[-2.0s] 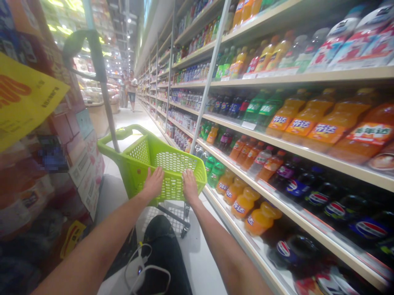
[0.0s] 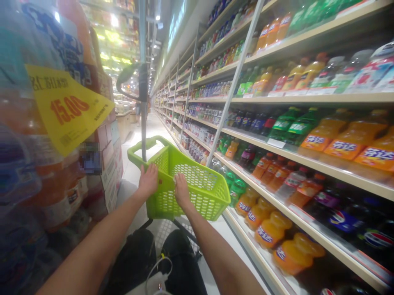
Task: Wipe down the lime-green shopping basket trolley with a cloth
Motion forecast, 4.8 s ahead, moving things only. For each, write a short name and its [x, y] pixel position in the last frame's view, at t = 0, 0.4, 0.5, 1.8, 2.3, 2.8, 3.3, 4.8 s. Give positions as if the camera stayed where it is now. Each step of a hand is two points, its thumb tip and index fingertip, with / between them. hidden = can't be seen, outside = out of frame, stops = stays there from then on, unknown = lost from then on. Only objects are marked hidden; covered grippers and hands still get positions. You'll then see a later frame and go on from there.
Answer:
small white cloth: [179, 176] [185, 179] [186, 178] [150, 145] [150, 139] [152, 176] [156, 197] [162, 192]
left hand: [157, 180]/[159, 167] [157, 185]/[158, 170] [156, 186]/[159, 171] [139, 178]/[142, 160] [139, 179]/[143, 161] [139, 178]/[143, 161] [138, 179]/[143, 161] [167, 197]/[168, 198]
right hand: [180, 185]/[176, 176] [185, 187]/[180, 177] [186, 187]/[181, 177] [148, 157]/[141, 153] [148, 153]/[139, 146] [149, 188]/[142, 183] [153, 207]/[148, 203] [161, 205]/[163, 190]

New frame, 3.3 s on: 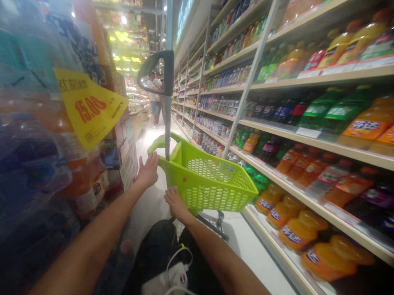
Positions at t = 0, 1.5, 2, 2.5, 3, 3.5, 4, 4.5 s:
small white cloth: [171, 191] [177, 186] [180, 188] [186, 178] [184, 179] [188, 177] [193, 188] [205, 184]
left hand: [154, 173]/[158, 156] [183, 191]/[184, 192] [180, 192]/[181, 194] [178, 193]/[179, 187] [184, 189]/[185, 186] [187, 192]/[188, 190] [182, 197]/[185, 189] [188, 193]/[195, 182]
right hand: [169, 200]/[163, 196] [177, 199]/[179, 184] [181, 195]/[176, 187] [182, 188]/[178, 183] [185, 193]/[181, 182] [191, 185]/[185, 176] [189, 197]/[184, 191] [201, 194]/[195, 187]

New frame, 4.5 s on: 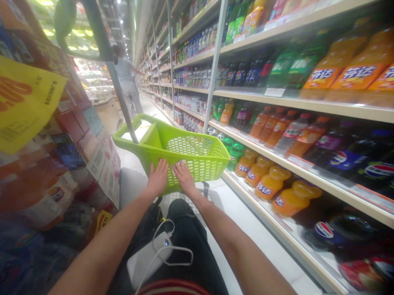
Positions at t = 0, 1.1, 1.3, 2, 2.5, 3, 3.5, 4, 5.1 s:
small white cloth: [181, 164] [201, 159] [202, 162] [221, 165] [218, 159] [215, 164] [204, 167] [195, 161] [181, 169]
left hand: [163, 177]/[169, 164] [185, 175]/[191, 163] [188, 175]/[194, 163] [205, 175]/[213, 164] [204, 173]/[211, 163] [196, 174]/[202, 163] [191, 176]/[196, 164] [183, 174]/[189, 162] [160, 179]/[165, 166]
right hand: [178, 174]/[172, 169] [201, 167]/[196, 160] [199, 173]/[194, 166] [219, 174]/[215, 166] [220, 167]/[215, 159] [215, 174]/[210, 165] [203, 176]/[198, 170] [195, 169]/[190, 161] [181, 176]/[175, 169]

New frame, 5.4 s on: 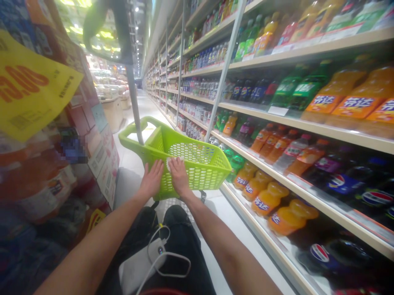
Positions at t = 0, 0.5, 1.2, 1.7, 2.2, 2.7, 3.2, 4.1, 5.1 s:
small white cloth: [171, 163] [159, 160] [146, 158] [149, 170] [143, 164] [147, 153] [168, 154] [176, 160] [191, 164]
left hand: [157, 178]/[163, 164] [147, 178]/[153, 165] [134, 177]/[140, 163] [132, 179]/[137, 165] [126, 179]/[131, 163] [132, 174]/[136, 158] [145, 162]/[150, 148] [152, 168]/[157, 155] [169, 175]/[176, 163]
right hand: [173, 171]/[168, 162] [163, 169]/[157, 160] [150, 167]/[143, 159] [148, 178]/[142, 171] [142, 174]/[136, 167] [150, 162]/[144, 153] [168, 160]/[165, 152] [177, 166]/[173, 158] [193, 171]/[190, 162]

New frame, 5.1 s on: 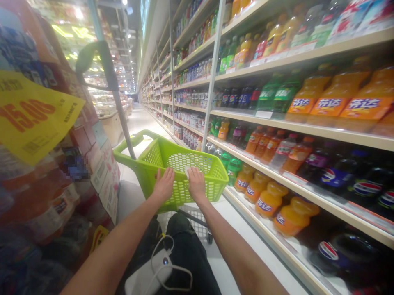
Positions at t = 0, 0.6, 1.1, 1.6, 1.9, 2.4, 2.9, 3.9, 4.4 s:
lime-green shopping basket trolley: [171, 170] [171, 171] [172, 171] [175, 172] [176, 173] [178, 172] [178, 173] [180, 173] [181, 174]
small white cloth: [189, 172] [191, 173] [195, 173] [173, 169] [156, 164] [164, 164] [154, 165] [144, 142] [147, 148]
left hand: [169, 184]/[175, 172] [161, 182]/[165, 168] [158, 182]/[163, 169] [134, 174]/[134, 157] [138, 176]/[137, 160] [142, 176]/[142, 163] [139, 179]/[138, 161] [136, 177]/[137, 158] [136, 177]/[136, 157]
right hand: [192, 178]/[188, 170] [193, 180]/[189, 172] [198, 180]/[193, 171] [176, 175]/[171, 166] [160, 172]/[155, 162] [167, 171]/[162, 161] [157, 171]/[152, 160] [149, 153]/[139, 146] [150, 159]/[141, 152]

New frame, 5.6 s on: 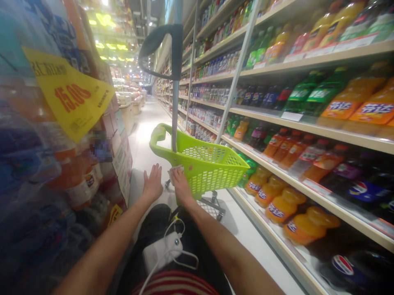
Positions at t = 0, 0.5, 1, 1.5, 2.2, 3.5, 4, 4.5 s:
lime-green shopping basket trolley: [200, 162] [200, 162] [200, 162] [200, 162] [200, 162] [200, 161] [198, 163] [191, 163]
small white cloth: [174, 172] [178, 162] [178, 163] [177, 177] [178, 174] [184, 154] [183, 156] [177, 156]
left hand: [159, 185]/[161, 168] [164, 183]/[167, 167] [162, 186]/[167, 171] [161, 185]/[166, 171] [160, 183]/[166, 169] [160, 162]/[163, 147] [160, 165]/[160, 150] [165, 170]/[163, 154]
right hand: [175, 181]/[170, 175] [176, 172]/[171, 165] [177, 176]/[172, 167] [177, 184]/[172, 177] [177, 181]/[171, 175] [186, 163]/[182, 152] [187, 165]/[183, 153] [180, 165]/[175, 153]

